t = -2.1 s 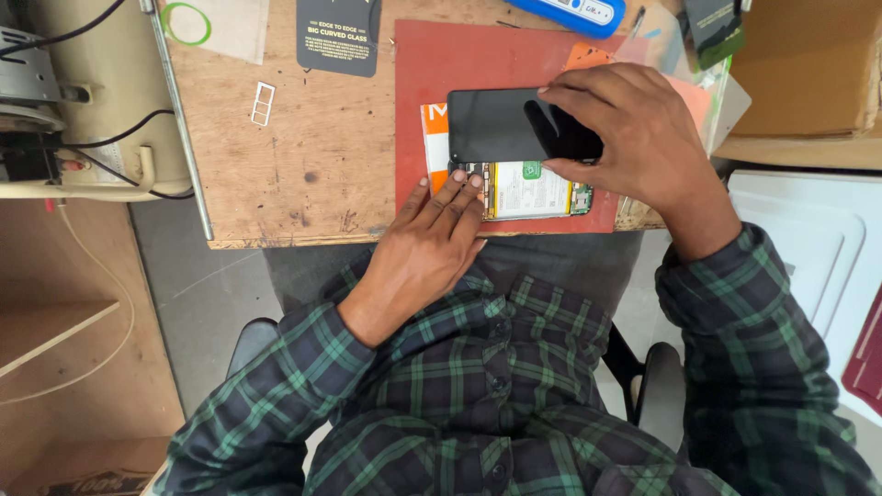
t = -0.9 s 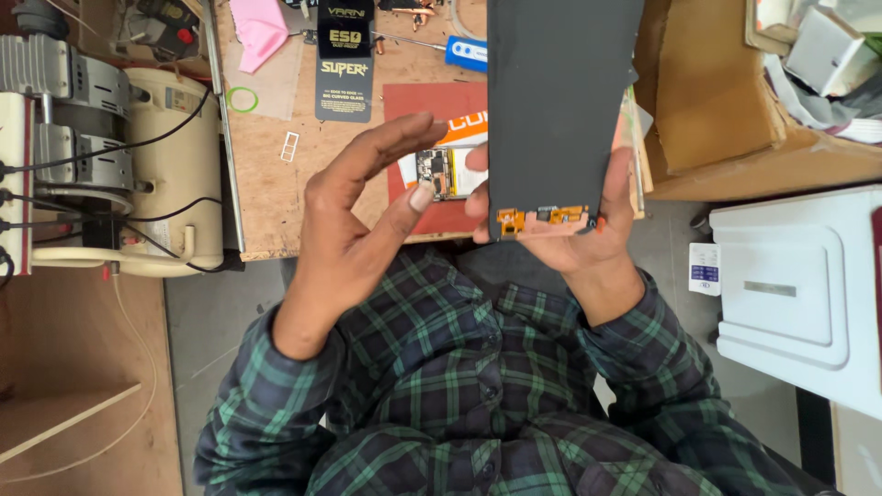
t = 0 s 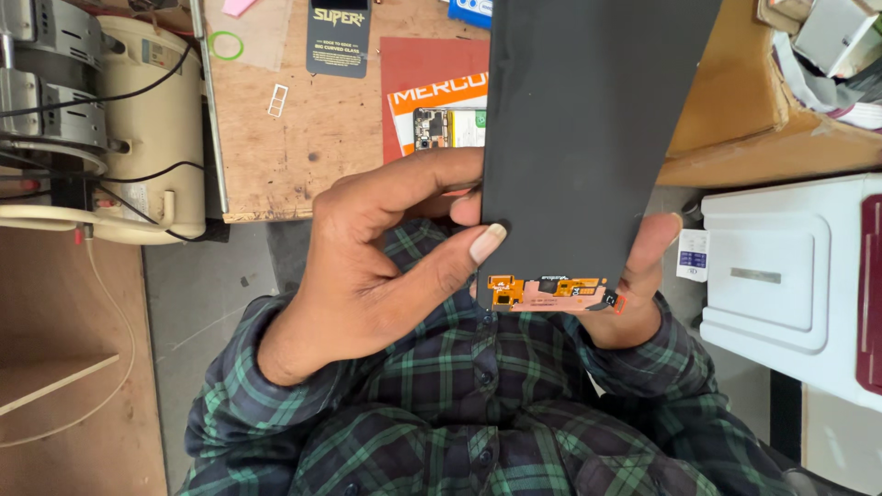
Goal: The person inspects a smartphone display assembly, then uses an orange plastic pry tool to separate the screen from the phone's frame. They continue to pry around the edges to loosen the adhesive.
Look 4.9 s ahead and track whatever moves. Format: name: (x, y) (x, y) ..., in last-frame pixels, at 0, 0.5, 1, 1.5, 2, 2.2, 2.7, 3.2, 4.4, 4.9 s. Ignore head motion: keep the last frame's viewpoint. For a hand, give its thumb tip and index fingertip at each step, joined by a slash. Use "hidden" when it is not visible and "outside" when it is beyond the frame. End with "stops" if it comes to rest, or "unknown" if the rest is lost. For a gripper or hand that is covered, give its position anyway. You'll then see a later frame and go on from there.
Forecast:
black smartphone display assembly: (579, 124) (566, 136) (567, 139) (566, 136) (568, 138) (563, 139) (547, 155) (550, 185) stops
left hand: (485, 230)/(504, 157) (480, 215)/(501, 161) (484, 216)/(505, 161) (482, 219)/(496, 171) (485, 222)/(496, 173) (485, 222)/(498, 175) (481, 216)/(505, 172) (486, 207)/(507, 168) (486, 191)/(512, 153) (480, 202)/(511, 171)
right hand: (687, 224)/(537, 182) (661, 230)/(572, 240) (668, 226)/(569, 232) (684, 203)/(524, 179) (681, 198)/(531, 163) (680, 203)/(524, 173) (682, 225)/(544, 116) (653, 211)/(524, 202) (654, 203)/(515, 181) (647, 214)/(523, 212)

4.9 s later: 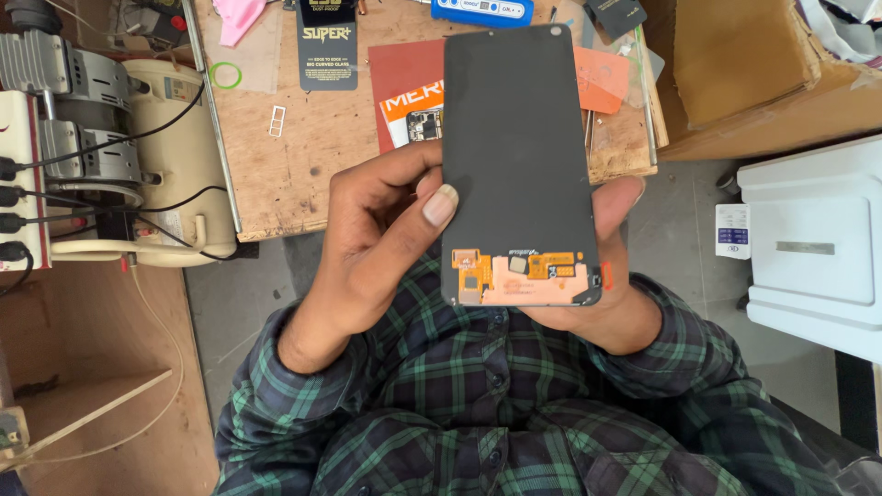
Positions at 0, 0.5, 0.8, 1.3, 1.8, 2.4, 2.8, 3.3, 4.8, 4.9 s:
black smartphone display assembly: (518, 168) (495, 157) (493, 158) (472, 155) (343, 136) (323, 139) (314, 133) (312, 132) (297, 132) (296, 129)
left hand: (446, 198)/(480, 163) (419, 231)/(451, 205) (423, 237)/(455, 222) (425, 234)/(446, 225) (279, 174)/(321, 225) (290, 194)/(323, 216) (306, 205)/(324, 214) (308, 206)/(324, 218) (319, 210)/(332, 214) (311, 204)/(322, 205)
right hand: (633, 190)/(504, 202) (602, 222)/(495, 229) (594, 226)/(491, 233) (579, 235)/(479, 214) (486, 259)/(472, 252) (476, 252)/(472, 254) (475, 249)/(471, 251) (475, 247)/(471, 250) (482, 236)/(487, 245) (485, 235)/(487, 241)

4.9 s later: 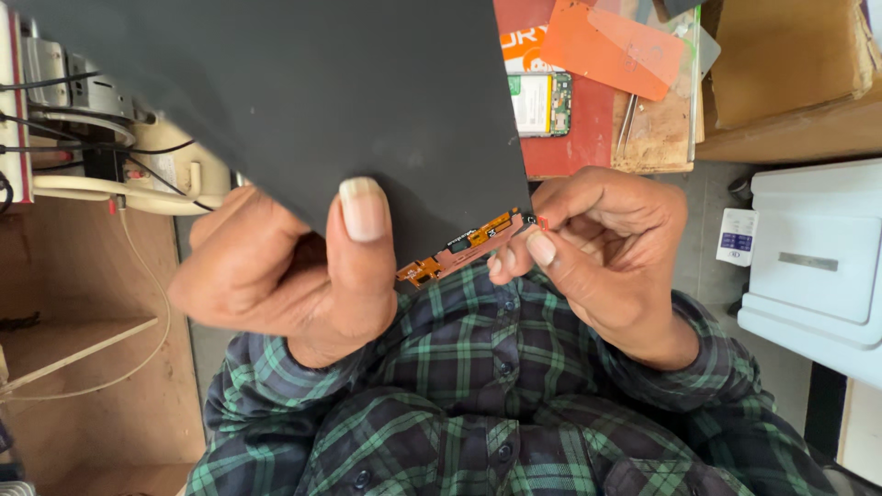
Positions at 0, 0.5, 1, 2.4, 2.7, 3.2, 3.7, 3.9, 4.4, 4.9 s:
black smartphone display assembly: (345, 90) (366, 72) (422, 147) (651, 139) (659, 137) outside outside outside outside outside
left hand: (359, 184)/(366, 184) (392, 181)/(394, 181) (378, 215)/(376, 283) (486, 318)/(493, 304) (484, 304)/(485, 305) (437, 239)/(404, 161) (426, 241)/(400, 154) (423, 229)/(410, 147) (409, 229)/(404, 152) (390, 227)/(406, 155)
right hand: (540, 235)/(540, 242) (532, 233)/(525, 234) (657, 266)/(617, 279) (636, 222)/(644, 179) (641, 224)/(659, 184) outside outside outside outside outside

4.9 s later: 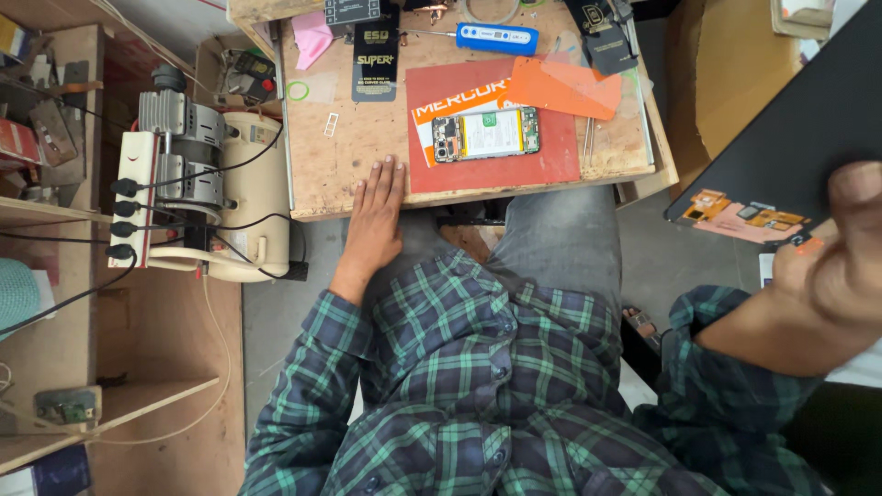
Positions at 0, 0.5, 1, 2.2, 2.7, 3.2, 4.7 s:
black smartphone display assembly: (806, 145) (801, 149) (862, 148) (855, 145) (853, 106) (512, 177) (510, 218)
left hand: (390, 230)/(398, 164) (423, 242)/(438, 194) (443, 63)/(370, 23) (463, 64)/(364, 34) (471, 76)/(380, 42) (490, 207)/(497, 177) (498, 239)/(462, 258)
right hand: (826, 188)/(822, 171) (809, 195)/(826, 163) outside (871, 203)/(875, 188) (868, 176)/outside (547, 228)/(551, 196) (582, 214)/(607, 127)

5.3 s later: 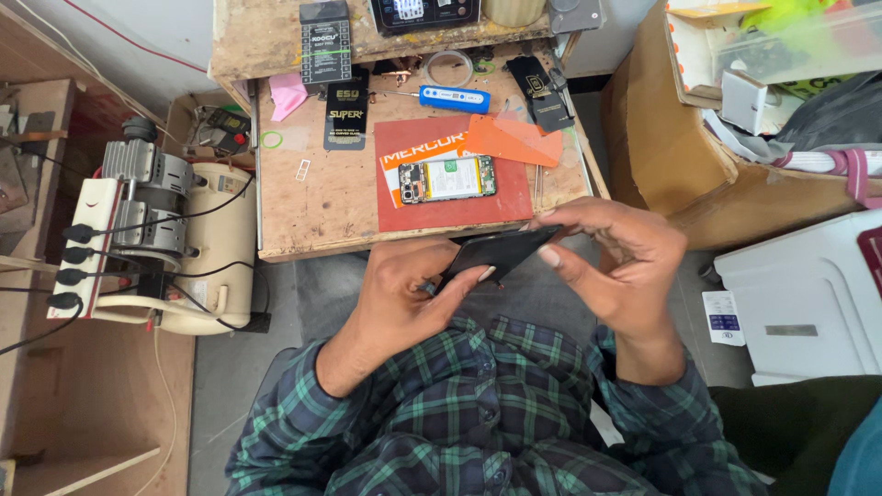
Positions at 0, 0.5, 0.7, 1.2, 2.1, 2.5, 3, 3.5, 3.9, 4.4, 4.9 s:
black smartphone display assembly: (496, 256) (565, 416) (555, 311) (536, 316) (526, 315) (531, 317) (536, 318) (528, 306) (533, 311) (532, 310) (527, 305)
left hand: (480, 274)/(447, 279) (509, 454)/(514, 385) (476, 316)/(494, 303) (485, 310)/(494, 297) (484, 303)/(485, 295) (467, 289)/(473, 287) (485, 314)/(495, 305) (487, 304)/(476, 298) (468, 304)/(459, 294) (481, 313)/(482, 295) (481, 309)/(476, 294)
right hand: (548, 246)/(553, 214) (596, 386)/(587, 358) (552, 293)/(547, 259) (542, 302)/(531, 264) (524, 312)/(511, 271) (533, 308)/(521, 264) (538, 312)/(529, 268) (530, 307)/(525, 265) (540, 304)/(529, 261) (539, 307)/(537, 268) (530, 301)/(525, 265)

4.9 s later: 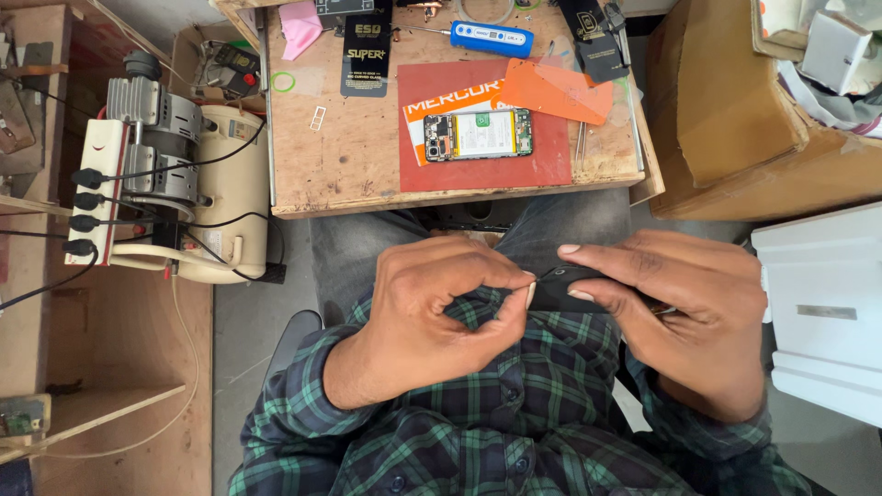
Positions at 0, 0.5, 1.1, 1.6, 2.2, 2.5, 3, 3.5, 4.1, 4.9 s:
black smartphone display assembly: (579, 292) (587, 292) (578, 291) (572, 293) (565, 298) (558, 300) (561, 301) (563, 300) (564, 301) (544, 318)
left hand: (524, 294)/(520, 278) (519, 287)/(515, 279) (521, 292)/(523, 282) (519, 296)/(522, 280) (520, 300)/(519, 287) (519, 295)/(521, 285) (520, 305)/(522, 289) (515, 310)/(524, 290) (514, 309)/(519, 291) (524, 291)/(522, 282)
right hand: (581, 286)/(579, 244) (591, 282)/(601, 238) (583, 285)/(586, 244) (579, 285)/(579, 244) (571, 292)/(570, 254) (565, 296)/(556, 260) (568, 296)/(565, 256) (574, 294)/(571, 252) (573, 297)/(567, 257) (543, 322)/(536, 288)

